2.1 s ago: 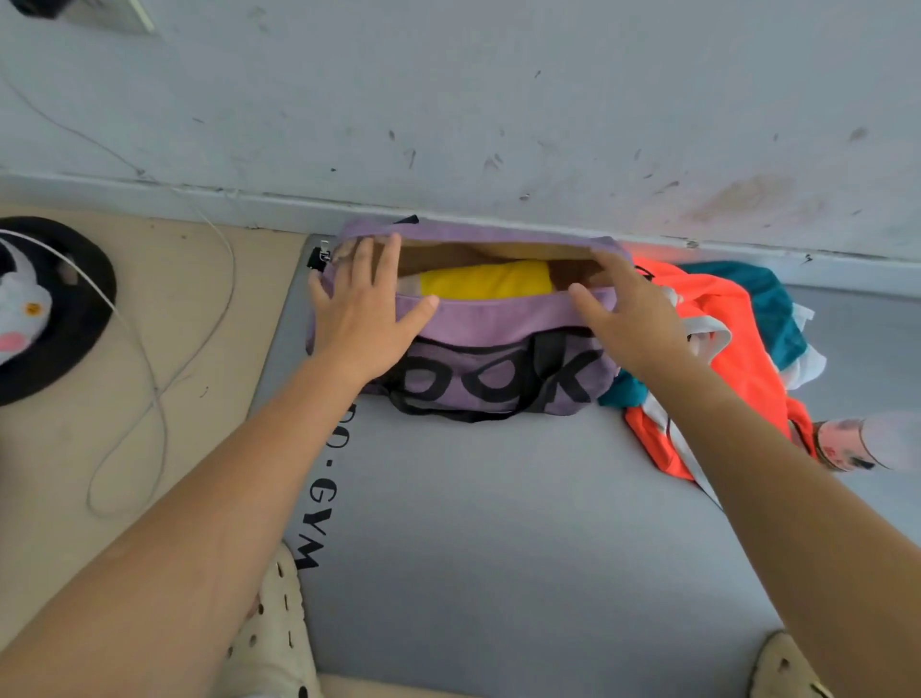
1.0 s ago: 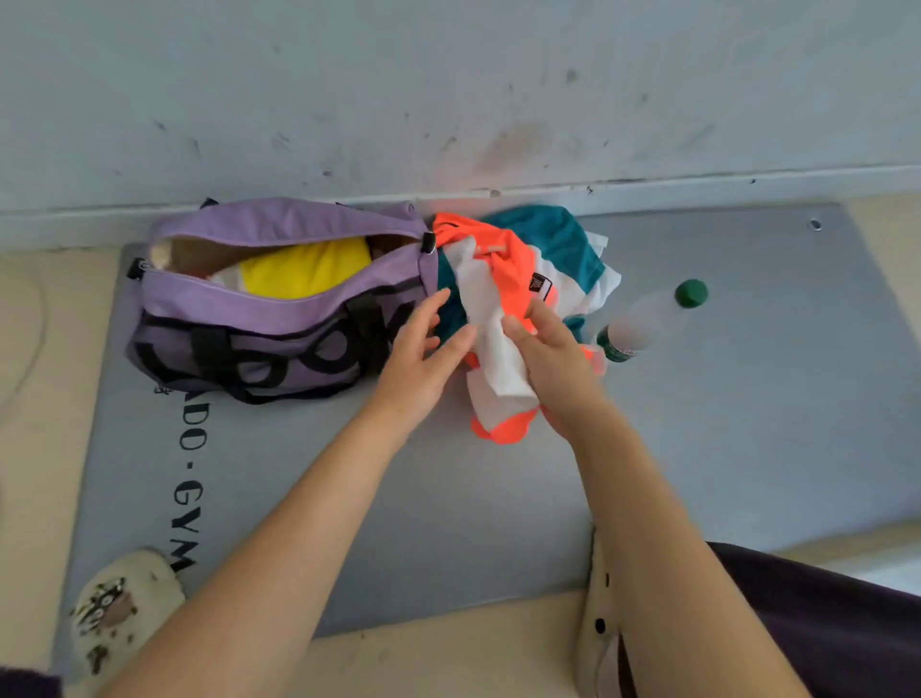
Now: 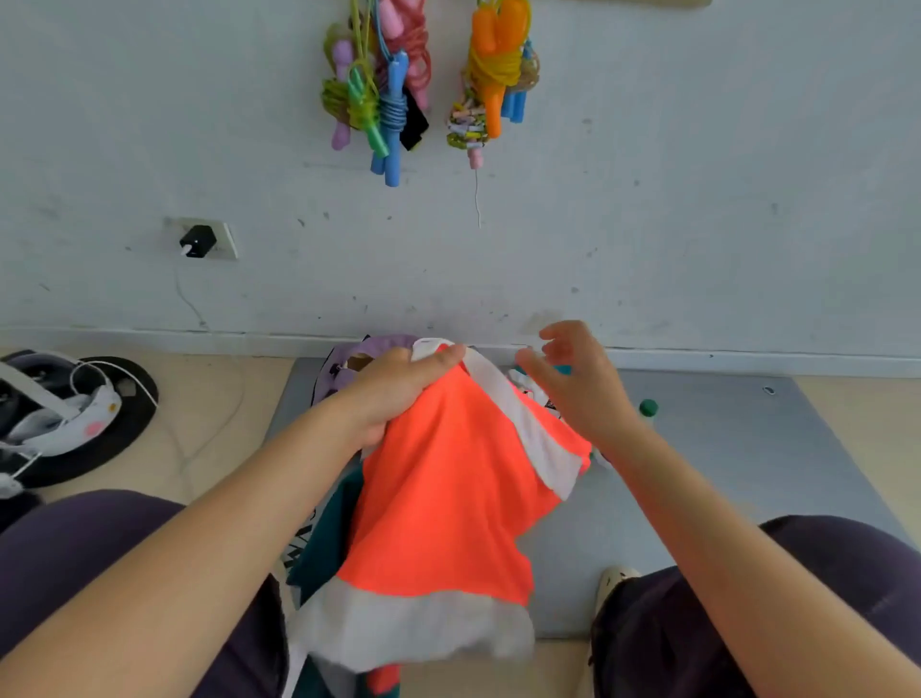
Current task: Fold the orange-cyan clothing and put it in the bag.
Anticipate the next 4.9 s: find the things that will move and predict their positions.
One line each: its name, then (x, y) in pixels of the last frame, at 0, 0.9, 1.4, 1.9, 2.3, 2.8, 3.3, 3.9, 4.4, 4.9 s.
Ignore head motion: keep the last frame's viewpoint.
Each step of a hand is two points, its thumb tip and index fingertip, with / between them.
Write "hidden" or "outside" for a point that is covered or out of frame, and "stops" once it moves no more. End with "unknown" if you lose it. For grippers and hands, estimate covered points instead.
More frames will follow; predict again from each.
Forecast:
orange and teal zip-neck shirt: (446, 496) (480, 483) (483, 476) (495, 458) (475, 474) (460, 448) (481, 502) (466, 477) (443, 435) (468, 450)
left hand: (471, 348)/(462, 367) (493, 350)/(505, 361) (490, 360)/(494, 369) (483, 378)/(464, 345) (483, 365)/(485, 365) (463, 373)/(455, 372) (499, 446)/(464, 446) (515, 407)/(517, 410) (456, 346)/(443, 356) (487, 370)/(487, 364)
right hand: (519, 356)/(533, 349) (499, 356)/(492, 380) (496, 373)/(476, 365) (513, 376)/(495, 366) (499, 419)/(476, 397) (526, 378)/(522, 375) (511, 395)/(494, 385) (520, 351)/(486, 373) (518, 386)/(499, 370) (496, 401)/(480, 397)

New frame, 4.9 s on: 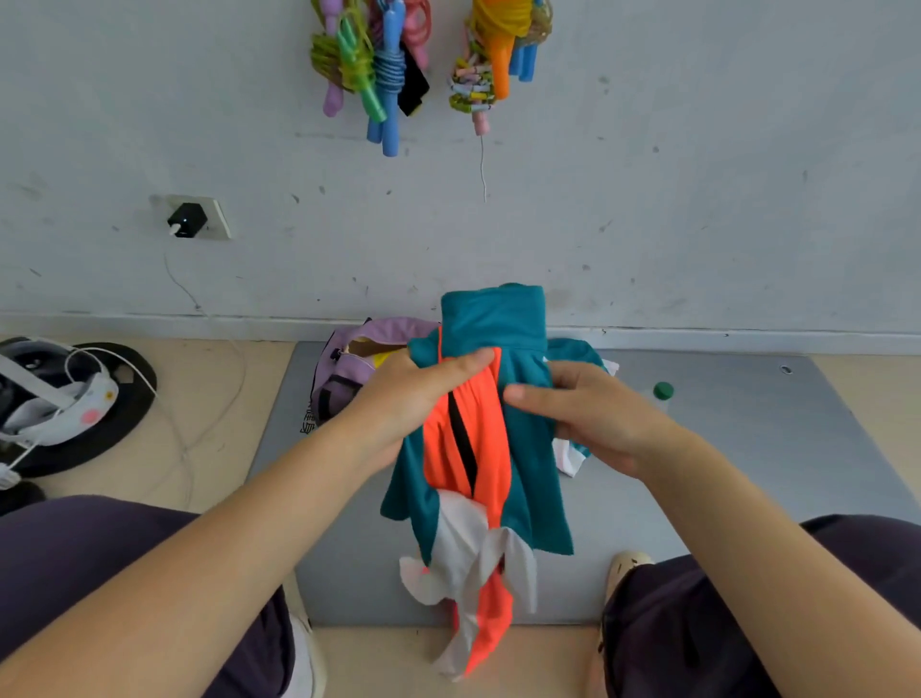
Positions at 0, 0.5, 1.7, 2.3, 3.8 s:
orange and teal zip-neck shirt: (478, 446) (487, 457) (492, 496) (489, 457) (453, 581)
left hand: (498, 357)/(497, 350) (487, 367)/(484, 349) (425, 426)/(415, 433) (410, 334)/(385, 352) (401, 474)/(383, 478)
right hand: (508, 391)/(490, 386) (512, 402)/(498, 406) (599, 505)/(594, 505) (561, 328)/(573, 337) (508, 472)/(524, 471)

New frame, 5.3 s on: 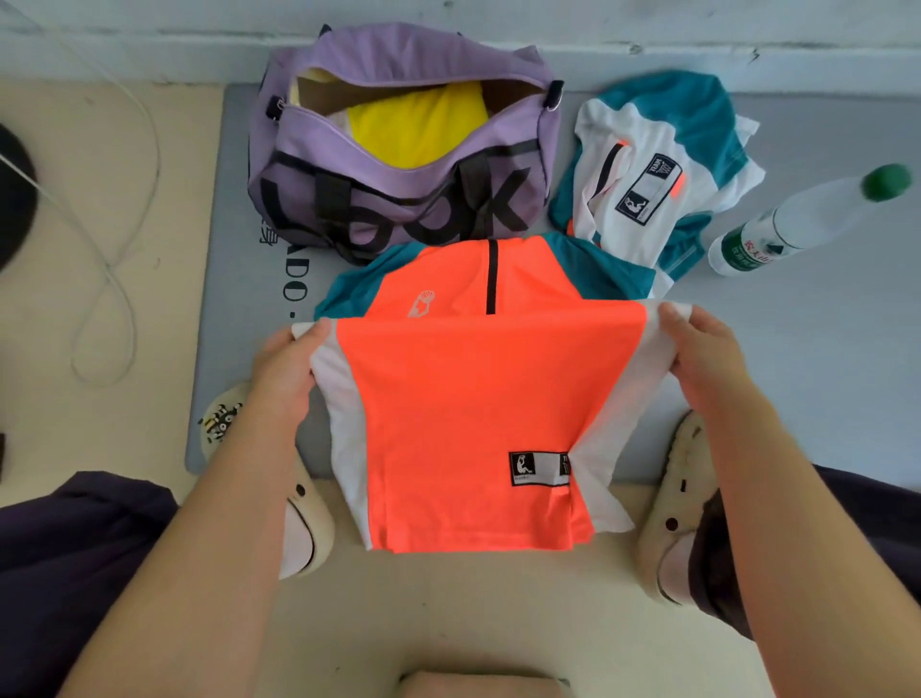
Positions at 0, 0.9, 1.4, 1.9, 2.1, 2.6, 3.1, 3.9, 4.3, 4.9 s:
orange and teal zip-neck shirt: (482, 396) (484, 376) (492, 411) (487, 409) (489, 409) (489, 430) (486, 182) (495, 373) (490, 436) (486, 431)
left hand: (326, 323)/(329, 330) (327, 274)/(334, 284) (329, 328)/(326, 335) (416, 337)/(409, 314) (413, 343)/(398, 337) (405, 375)/(369, 380) (296, 57)/(159, 109) (430, 454)/(391, 456) (420, 361)/(400, 350) (429, 381)/(402, 394)
right hand: (662, 309)/(651, 312) (641, 280)/(656, 297) (646, 320)/(644, 329) (555, 340)/(560, 310) (563, 345)/(569, 328) (587, 368)/(605, 372) (734, 78)/(840, 90) (566, 450)/(595, 433) (538, 366)/(551, 358) (535, 356)/(559, 360)

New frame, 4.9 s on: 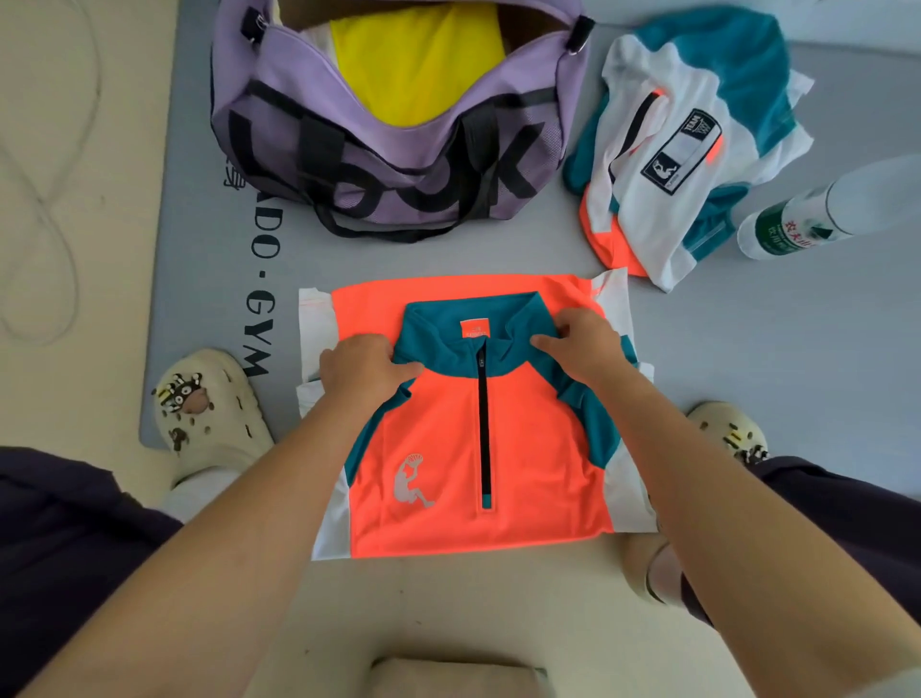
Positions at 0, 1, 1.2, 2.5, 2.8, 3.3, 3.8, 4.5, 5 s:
orange and teal zip-neck shirt: (478, 417) (478, 410) (478, 410) (479, 362) (489, 355) (489, 354) (477, 362) (470, 358) (467, 357)
left hand: (417, 359)/(386, 372) (395, 318)/(372, 278) (384, 312)/(366, 298) (522, 389)/(510, 339) (535, 406)/(512, 346) (538, 409)/(513, 346) (546, 337)/(558, 358) (512, 385)/(510, 387) (503, 387)/(503, 375)
right hand: (536, 338)/(564, 344) (580, 303)/(588, 267) (588, 308)/(597, 288) (633, 330)/(647, 340) (689, 341)/(700, 348) (691, 331)/(706, 345) (579, 317)/(577, 345) (600, 298)/(599, 289) (589, 435)/(617, 439)

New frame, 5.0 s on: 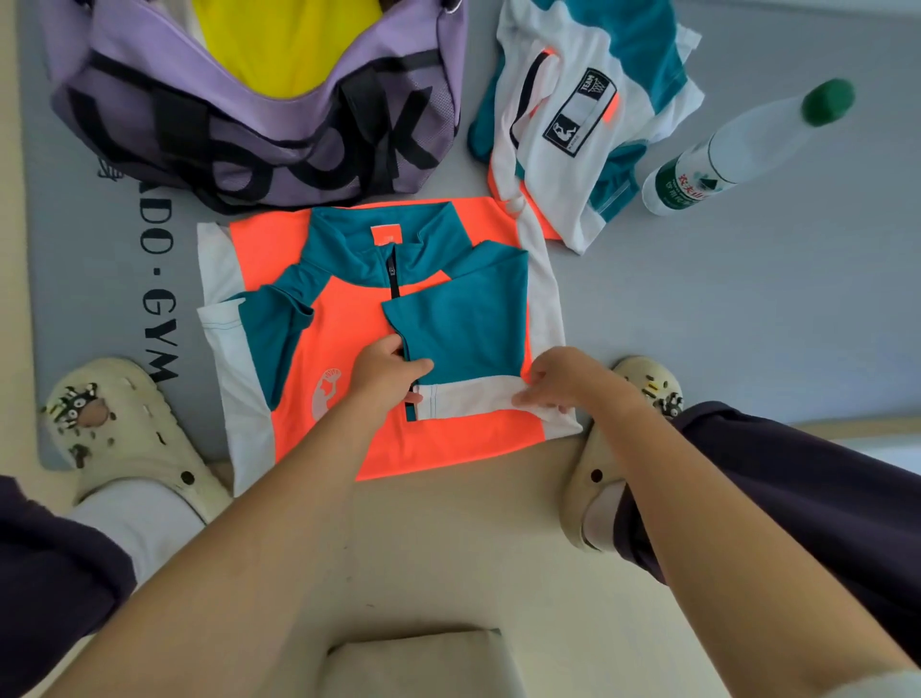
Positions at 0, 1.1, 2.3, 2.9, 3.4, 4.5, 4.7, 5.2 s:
orange and teal zip-neck shirt: (389, 338) (389, 342) (368, 343) (388, 336) (385, 336) (387, 344) (383, 345) (372, 337)
left hand: (428, 364)/(426, 352) (360, 300)/(348, 310) (318, 378)/(330, 360) (261, 312)/(255, 298) (249, 301)/(251, 305) (441, 410)/(433, 369) (460, 379)/(458, 382) (492, 361)/(482, 363)
right hand: (517, 401)/(544, 402) (488, 306)/(509, 302) (320, 298)/(350, 349) (363, 381)/(360, 370) (372, 321)/(387, 338) (513, 394)/(543, 393) (506, 394)/(519, 393) (493, 343)/(497, 366)

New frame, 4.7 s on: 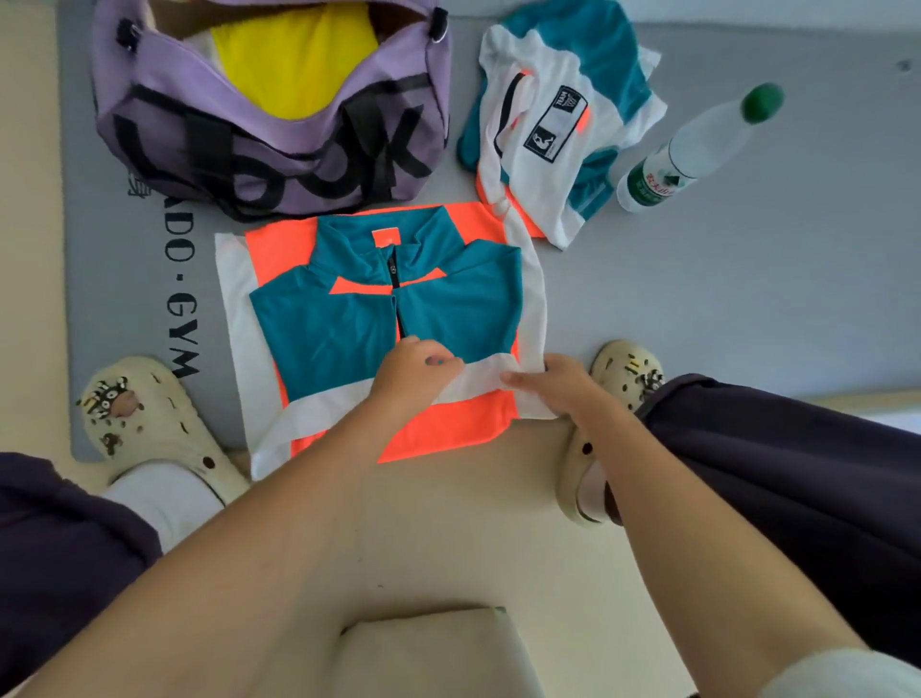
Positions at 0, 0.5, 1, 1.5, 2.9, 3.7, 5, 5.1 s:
orange and teal zip-neck shirt: (386, 334) (376, 327) (364, 327) (314, 344) (413, 354) (407, 327) (404, 334) (401, 333)
left hand: (457, 362)/(456, 366) (485, 346)/(476, 348) (431, 332)/(426, 338) (280, 352)/(276, 346) (424, 291)/(425, 290) (366, 320)/(355, 301) (321, 404)/(283, 373) (309, 405)/(284, 369)
right hand: (500, 375)/(512, 375) (486, 328)/(491, 351) (445, 262)/(450, 260) (253, 282)/(263, 282) (463, 310)/(444, 298) (498, 307)/(523, 308) (527, 303)/(535, 285) (477, 277)/(488, 253)

